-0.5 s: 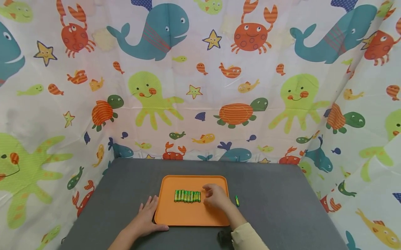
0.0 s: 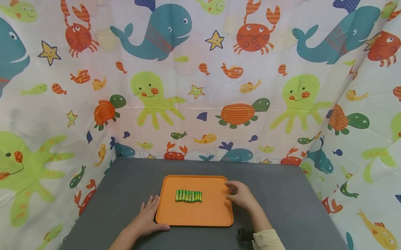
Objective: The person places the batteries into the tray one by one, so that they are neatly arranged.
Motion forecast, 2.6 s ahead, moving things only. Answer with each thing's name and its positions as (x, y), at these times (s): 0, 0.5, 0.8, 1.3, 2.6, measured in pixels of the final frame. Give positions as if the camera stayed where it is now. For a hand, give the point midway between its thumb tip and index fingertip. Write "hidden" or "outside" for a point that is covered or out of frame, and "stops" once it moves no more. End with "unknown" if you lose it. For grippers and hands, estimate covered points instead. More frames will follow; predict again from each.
right hand: (226, 190) (239, 203) stops

